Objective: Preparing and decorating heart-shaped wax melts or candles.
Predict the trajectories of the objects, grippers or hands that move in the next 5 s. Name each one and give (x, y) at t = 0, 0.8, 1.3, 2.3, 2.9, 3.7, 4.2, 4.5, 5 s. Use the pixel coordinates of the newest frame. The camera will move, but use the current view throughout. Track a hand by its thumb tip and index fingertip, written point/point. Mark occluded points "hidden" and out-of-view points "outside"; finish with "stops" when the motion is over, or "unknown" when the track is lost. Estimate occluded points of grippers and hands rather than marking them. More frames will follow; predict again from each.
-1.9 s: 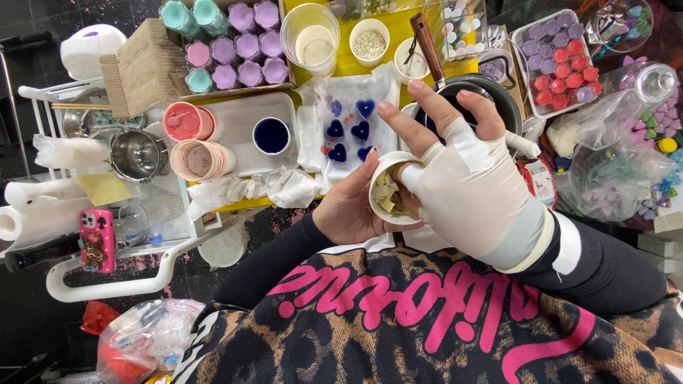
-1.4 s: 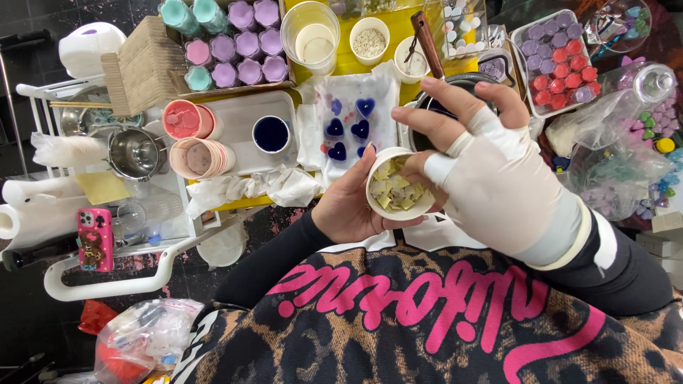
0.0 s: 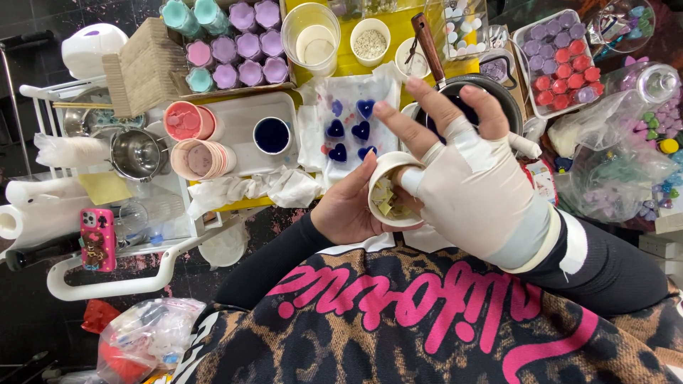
white paper cup of gold pieces: (398, 191) (396, 189) (389, 188) (386, 189) (384, 182) (397, 169) (401, 161) stops
left hand: (365, 152)/(421, 165) (366, 151)/(419, 162) (362, 152)/(412, 164) (359, 152)/(407, 166) (357, 147)/(406, 152) (359, 135)/(418, 146) (365, 132)/(421, 140) stops
right hand: (412, 186)/(413, 178) (408, 183)/(407, 176) (394, 191)/(392, 175) (392, 187)/(388, 171) (396, 179)/(387, 164) (405, 173)/(407, 167) (402, 171)/(406, 165) (404, 166)/(410, 158) (401, 162)/(407, 158)

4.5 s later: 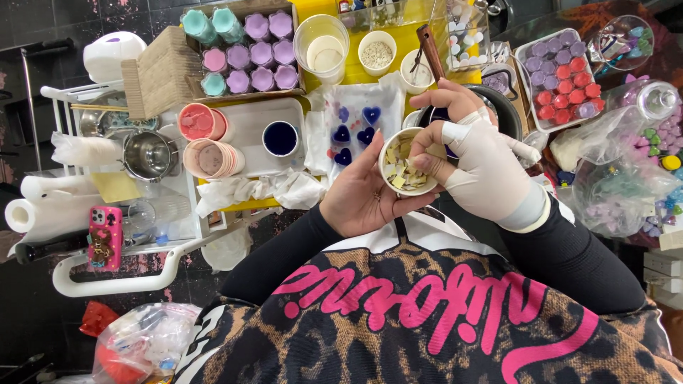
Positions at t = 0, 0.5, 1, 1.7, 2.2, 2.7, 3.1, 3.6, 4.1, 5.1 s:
white paper cup of gold pieces: (410, 162) (410, 163) (416, 153) (423, 147) (429, 149) (420, 162) (409, 168) (396, 178) (393, 140) (289, 113)
tiny silver charm: hidden hidden hidden hidden hidden (386, 197) (378, 201) (367, 205) (332, 213) (303, 234)
tiny metal star charm: hidden hidden hidden hidden hidden (383, 201) (375, 205) (366, 208) (332, 216) (303, 238)
left hand: (376, 134)/(431, 144) (376, 134)/(433, 146) (376, 129)/(428, 150) (379, 128)/(431, 140) (385, 127)/(445, 146) (381, 136)/(437, 149) (369, 141)/(425, 148) (360, 149)/(413, 156) (325, 167)/(368, 164) (289, 195)/(319, 186)
right hand: (414, 165)/(420, 158) (411, 161)/(417, 157) (404, 192)/(392, 197) (400, 181)/(408, 165) (404, 187)/(405, 175) (430, 172)/(417, 162) (416, 171)/(421, 158) (401, 211)/(379, 151) (395, 170)/(385, 100) (301, 140)/(270, 86)

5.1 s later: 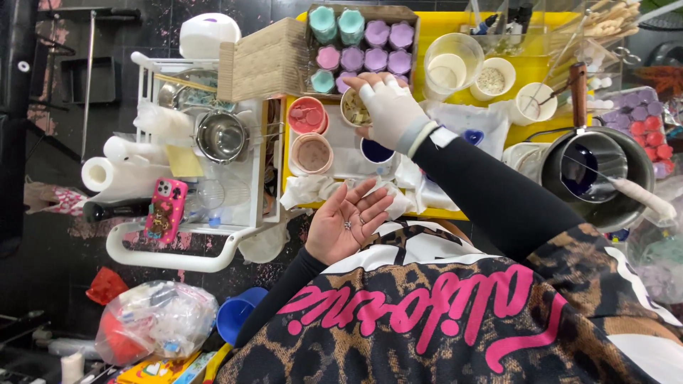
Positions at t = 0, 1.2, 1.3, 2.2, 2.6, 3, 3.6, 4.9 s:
white paper cup of gold pieces: (360, 107) (339, 76) stops
blue wax heart: (473, 137) (473, 137) (473, 137) hidden hidden (539, 140) (569, 164) (527, 123)
tiny silver charm: (347, 224) (361, 200) (364, 196) (370, 200) (376, 194) (403, 185) (420, 194) (406, 180)
tiny metal star charm: (346, 227) (359, 203) (363, 197) (368, 202) (374, 196) (401, 187) (418, 195) (404, 183)
left hand: (341, 184)/(372, 181) (360, 157)/(397, 159) (365, 150)/(408, 155) (360, 147)/(413, 156) (368, 144)/(419, 152) (401, 134)/(450, 146) (419, 131)/(480, 161) (378, 109)/(463, 127)
right hand: (360, 135)/(347, 78) (471, 116)/(471, 105) (482, 127)/(481, 118) (469, 134)/(475, 124) (463, 136)/(481, 114) (466, 160)/(491, 121) (462, 185)/(491, 147) (601, 87)/(613, 79)

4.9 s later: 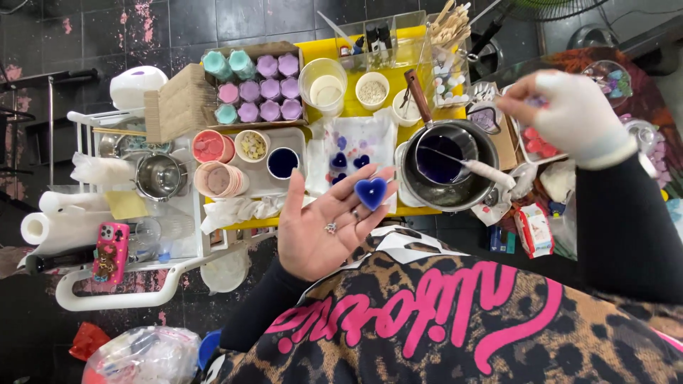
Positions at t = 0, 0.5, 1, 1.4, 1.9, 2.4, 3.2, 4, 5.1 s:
blue wax heart: (370, 192) (354, 194) (392, 191) (396, 196) (395, 197) (396, 199) (399, 207) (398, 206) (385, 197)
tiny silver charm: (331, 226) (323, 233) (346, 222) (344, 223) (344, 222) (343, 222) (346, 226) (345, 226) (340, 225)
tiny metal star charm: (330, 229) (322, 236) (345, 225) (343, 227) (343, 225) (342, 225) (345, 229) (344, 229) (338, 228)
left hand: (291, 166)/(376, 167) (276, 180)/(357, 169) (306, 156)/(396, 163) (309, 156)/(400, 172) (311, 154)/(403, 172) (313, 155)/(405, 174) (317, 159)/(408, 179) (315, 159)/(406, 178) (308, 159)/(394, 171)
right hand: (500, 106)/(509, 97) (462, 79)/(476, 53) (423, 209)/(427, 192) (403, 226)/(387, 215) (399, 229)/(392, 215) (404, 231)/(390, 225) (399, 236)/(384, 239) (409, 229)/(395, 231) (503, 161)/(504, 164)

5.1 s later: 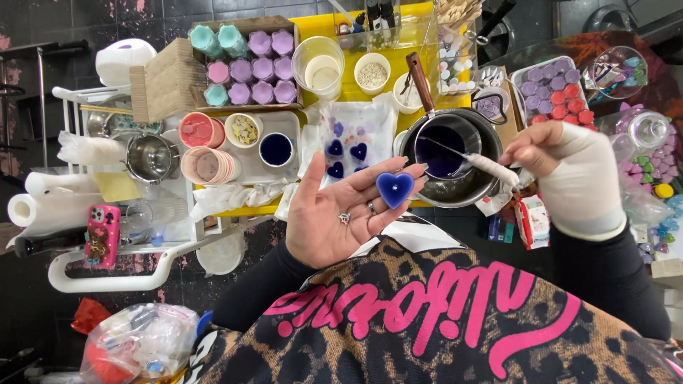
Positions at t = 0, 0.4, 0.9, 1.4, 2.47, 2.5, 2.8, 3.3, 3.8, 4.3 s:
blue wax heart: (394, 189) (381, 188) (379, 193) (399, 167) (448, 102) (448, 102) (445, 103) (453, 111) (450, 114) (442, 110)
steel scissor-handled forceps: (476, 38) (538, 38) (603, 38) (657, 37) (503, 190) (502, 190) (480, 178) (481, 154) (476, 155) (482, 158)
tiny silver charm: (345, 217) (339, 220) (343, 229) (351, 205) (399, 162) (400, 162) (401, 165) (402, 170) stops
tiny metal star charm: (343, 220) (338, 223) (341, 233) (349, 209) (397, 165) (398, 165) (398, 168) (400, 174) stops
left hand: (312, 147)/(402, 161) (302, 157)/(390, 161) (299, 169)/(383, 166) (300, 137)/(403, 136) (345, 89)/(443, 64) (345, 90)/(443, 63) (342, 95)/(436, 60) (345, 103)/(441, 74) (345, 103)/(441, 78) (340, 101)/(438, 72)
right hand: (517, 152)/(518, 155) (532, 42)/(530, 52) (475, 39)/(487, 39) outside/(651, 49) (537, 270)/(508, 210) (532, 267)/(506, 206) (520, 258)/(498, 203) (547, 190)/(503, 168) (541, 183)/(503, 162) (537, 194)/(502, 177)

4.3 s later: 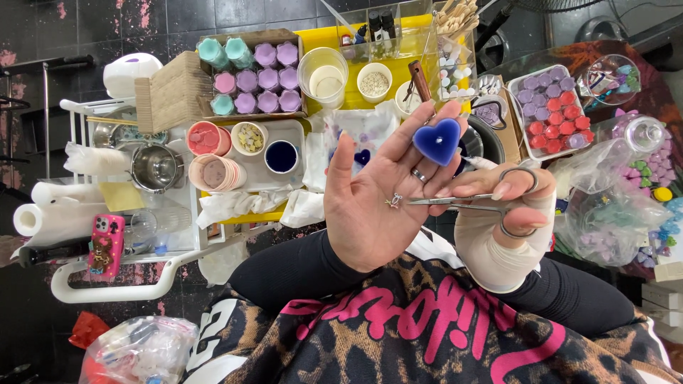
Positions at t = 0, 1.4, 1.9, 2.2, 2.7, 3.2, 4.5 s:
blue wax heart: (438, 141) (442, 142) (445, 143) (447, 143) (445, 144) (449, 148) (422, 184)
steel scissor-handled forceps: (475, 202) (478, 212) (471, 209) (467, 210) (464, 215) (466, 214) (553, 212)
tiny silver charm: (396, 197) (398, 196) (398, 197) (394, 198) (390, 199) (392, 200) (474, 195)
tiny metal star charm: (393, 204) (396, 204) (397, 206) (396, 207) (394, 207) (396, 208) (370, 221)
left hand: (339, 132)/(433, 103) (345, 128)/(439, 103) (346, 130)/(442, 103) (350, 130)/(442, 106) (347, 129)/(442, 105) (353, 130)/(444, 108) (352, 148)/(427, 147)
right hand: (530, 223)/(496, 204) (538, 247)/(508, 211) (525, 241)/(496, 214) (522, 242)/(492, 217) (516, 253)/(488, 219) (512, 253)/(488, 220) (639, 248)/(581, 208)

